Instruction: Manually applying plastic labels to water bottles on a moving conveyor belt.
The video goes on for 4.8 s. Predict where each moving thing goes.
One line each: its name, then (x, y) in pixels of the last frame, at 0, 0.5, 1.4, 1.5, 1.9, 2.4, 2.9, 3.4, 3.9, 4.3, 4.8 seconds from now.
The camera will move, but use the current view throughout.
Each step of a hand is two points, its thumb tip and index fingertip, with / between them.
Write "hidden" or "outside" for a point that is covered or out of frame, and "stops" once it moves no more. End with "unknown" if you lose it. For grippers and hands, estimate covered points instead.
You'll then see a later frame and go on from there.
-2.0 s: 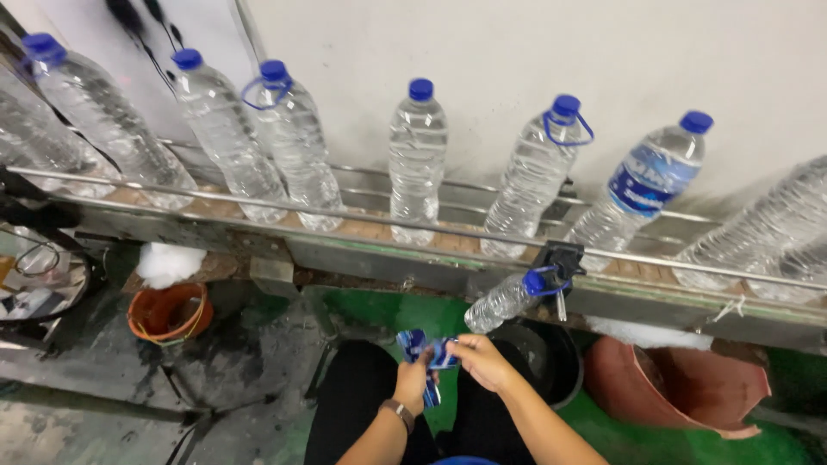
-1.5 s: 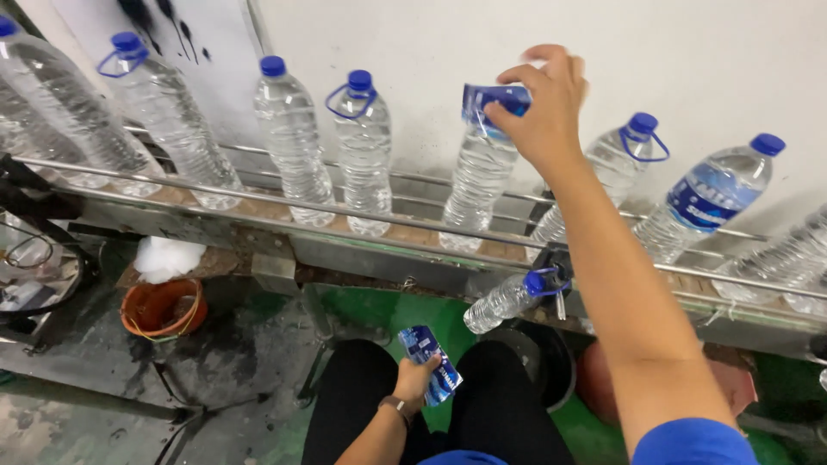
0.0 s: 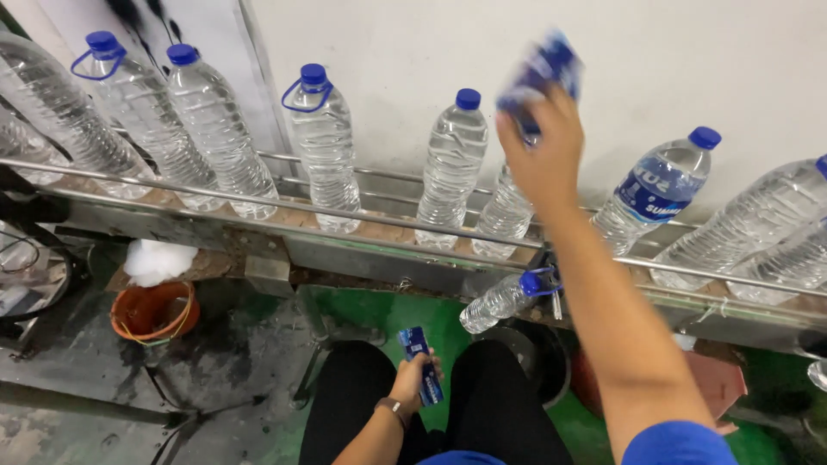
blue label sleeve: (540, 84) (523, 163) (662, 174) (662, 174) (662, 174) (662, 174) (662, 174) (662, 174) hidden hidden hidden
blue label sleeve: hidden hidden hidden hidden (447, 351) (556, 71) (593, 161) (755, 186) stops
blue label sleeve: hidden hidden hidden hidden hidden hidden hidden (456, 343) (502, 90) (559, 163) outside
left hand: (432, 355)/(432, 349) (433, 355)/(432, 354) (428, 356)/(424, 355) (431, 355)/(426, 353) (431, 344)/(433, 354) (438, 353)/(439, 349) (437, 351)/(434, 353) (430, 341)/(435, 351) (439, 352)/(437, 351) (438, 352)/(435, 353) (419, 336)/(427, 346)
right hand: (491, 127)/(497, 121) (491, 172)/(555, 137) (434, 349)/(433, 340) (434, 346)/(429, 343) (445, 348)/(443, 348) (522, 103)/(532, 90) (521, 185)/(595, 149) (441, 348)/(440, 348) (480, 119)/(496, 87) (514, 184)/(592, 145) (425, 341)/(425, 343)

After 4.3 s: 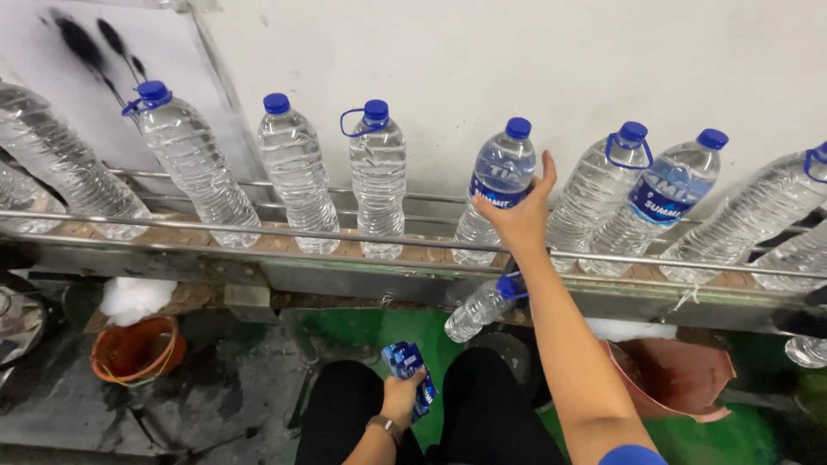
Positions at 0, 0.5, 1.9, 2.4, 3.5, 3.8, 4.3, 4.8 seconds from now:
blue label sleeve: (503, 178) (746, 194) (746, 194) (746, 194) hidden hidden hidden hidden
blue label sleeve: hidden (410, 351) (516, 181) (710, 198) stops
blue label sleeve: hidden hidden hidden hidden (465, 109) (495, 155) (563, 190) (563, 190)
left hand: (424, 371)/(421, 373) (403, 357)/(412, 366) (418, 375)/(416, 376) (413, 380)/(415, 381) (429, 374)/(428, 373) (424, 376)/(422, 375) (416, 363)/(417, 366) (417, 373)/(418, 370)
right hand: (475, 200)/(545, 156) (406, 362)/(408, 364) (479, 198)/(561, 147) (412, 389)/(425, 353) (435, 126)/(447, 111) (452, 176)/(510, 122) (423, 355)/(433, 323) (420, 129)/(429, 128)

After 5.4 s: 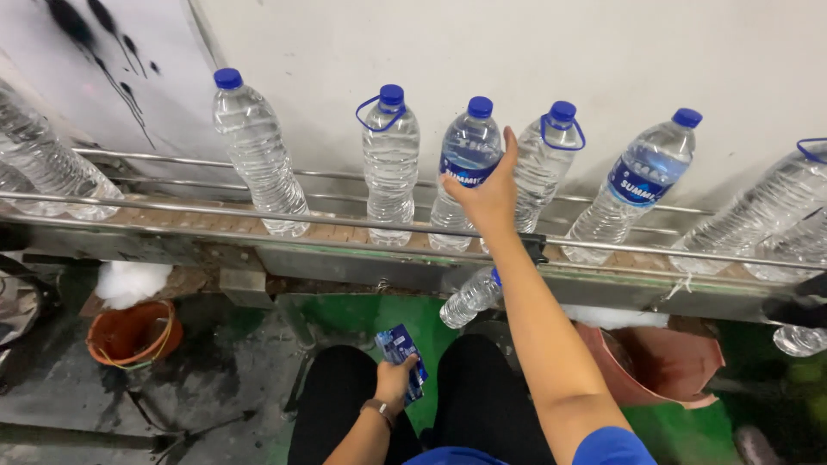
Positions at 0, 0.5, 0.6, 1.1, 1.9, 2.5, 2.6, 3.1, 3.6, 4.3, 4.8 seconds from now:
blue label sleeve: (468, 161) (757, 179) (757, 179) (757, 179) (757, 179) (757, 179) (757, 179) (757, 179) hidden hidden hidden
blue label sleeve: hidden hidden hidden (410, 348) (470, 96) (545, 164) stops
blue label sleeve: hidden hidden hidden hidden hidden hidden hidden hidden (429, 342) (415, 90) (492, 113)
right hand: (445, 178)/(508, 129) (455, 279)/(481, 253) (421, 350)/(434, 319) (411, 357)/(409, 353) (459, 125)/(472, 94) (485, 242)/(537, 211) (442, 318)/(461, 290) (417, 355)/(417, 348) (426, 348)/(423, 344) (426, 125)/(451, 82) (485, 133)/(535, 74)

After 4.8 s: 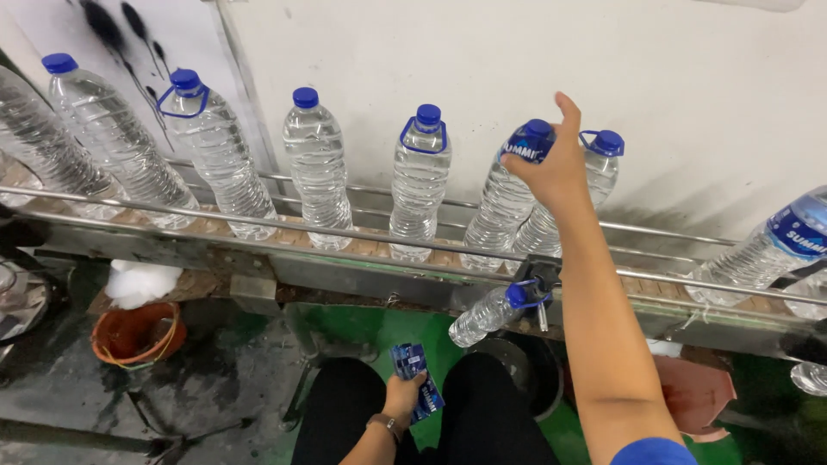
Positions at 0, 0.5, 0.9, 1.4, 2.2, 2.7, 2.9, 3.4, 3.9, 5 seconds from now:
stack of blue labels: (416, 377) (415, 374) (407, 376) (417, 377) (409, 369) (402, 374) (403, 371) (378, 185) (416, 387) (410, 401)
blue label sleeve: (526, 146) (572, 198) (806, 224) (806, 224) (806, 224) (806, 224) (806, 224) hidden hidden hidden
blue label sleeve: hidden hidden (418, 356) (476, 130) (640, 206) stops
blue label sleeve: hidden hidden hidden hidden hidden (438, 372) (426, 354) (506, 136) (556, 193) (687, 210)
left hand: (424, 372)/(422, 370) (426, 370)/(422, 368) (416, 357)/(423, 369) (428, 372)/(428, 368) (424, 362)/(422, 362) (421, 370)/(418, 368) (420, 357)/(417, 368) (422, 205)/(368, 174) (425, 382)/(424, 378) (423, 388)/(427, 386)
right hand: (505, 156)/(559, 99) (524, 225)/(605, 194) (424, 351)/(426, 354) (471, 139)/(482, 123) (427, 349)/(436, 319) (442, 370)/(441, 377) (433, 355)/(429, 353) (485, 165)/(512, 113) (515, 222)/(590, 184) (505, 199)/(517, 179)

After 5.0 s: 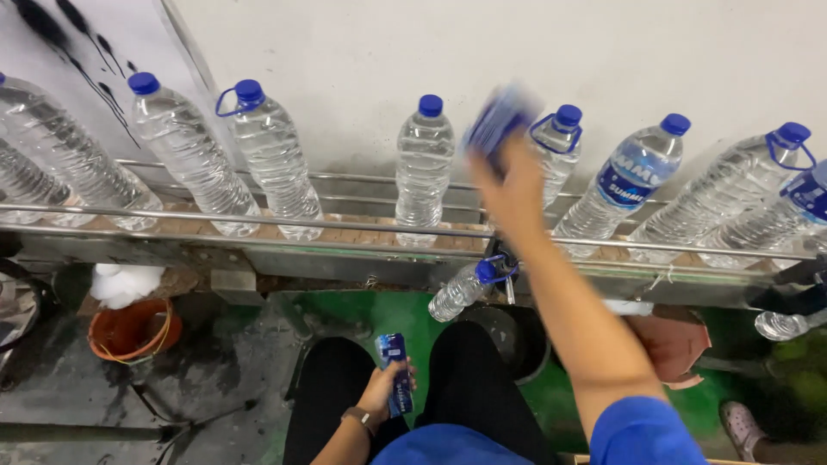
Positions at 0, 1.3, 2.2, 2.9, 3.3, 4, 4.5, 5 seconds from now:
stack of blue labels: (395, 373) (385, 365) (387, 366) (373, 363) (389, 368) (383, 362) stops
blue label sleeve: (501, 123) (680, 188) (680, 188) (680, 188) (680, 188) hidden hidden hidden
blue label sleeve: hidden (388, 271) (420, 141) (515, 178) stops
blue label sleeve: hidden hidden hidden (385, 348) (377, 75) (687, 181) stops
blue label sleeve: hidden hidden hidden hidden hidden hidden (416, 249) (484, 131)
left hand: (407, 361)/(410, 358) (396, 350)/(399, 361) (397, 359)/(392, 356) (378, 345)/(388, 350) (400, 360)/(405, 357) (396, 355)/(393, 353) (395, 348)/(397, 355) (393, 355)/(392, 355)
right hand: (460, 177)/(471, 156) (393, 289)/(395, 286) (423, 152)/(500, 96) (386, 356)/(396, 347) (366, 132)/(372, 129) (409, 226)/(462, 177) (417, 272)/(426, 257) (466, 158)/(498, 93)

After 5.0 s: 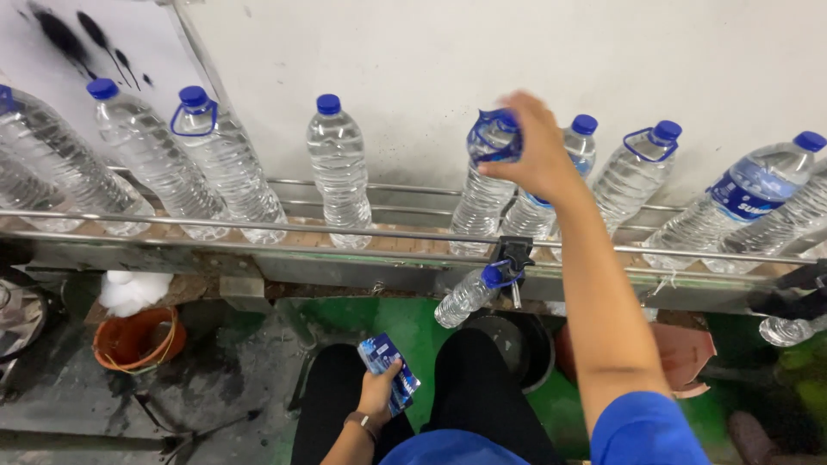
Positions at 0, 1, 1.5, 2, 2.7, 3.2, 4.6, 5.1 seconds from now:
stack of blue labels: (389, 369) (385, 369) (387, 369) (394, 373) (391, 367) (398, 334) (407, 356) (393, 357)
blue label sleeve: (495, 138) (629, 171) (629, 171) (629, 171) (629, 171) (629, 171) hidden hidden
blue label sleeve: hidden hidden (406, 350) (425, 130) (515, 172) (740, 184) stops
blue label sleeve: hidden hidden hidden hidden hidden (424, 322) (554, 179) (608, 175)
left hand: (399, 362)/(398, 362) (402, 363)/(399, 359) (400, 353)/(402, 362) (405, 366)/(404, 365) (406, 362)/(402, 360) (411, 321)/(415, 318) (420, 349)/(416, 346) (405, 342)/(409, 354)
right hand: (474, 166)/(504, 104) (403, 370)/(418, 333) (409, 359)/(409, 356) (433, 157)/(440, 123) (494, 198)/(561, 140) (420, 337)/(421, 323) (516, 210)/(602, 165) (424, 292)/(426, 289)

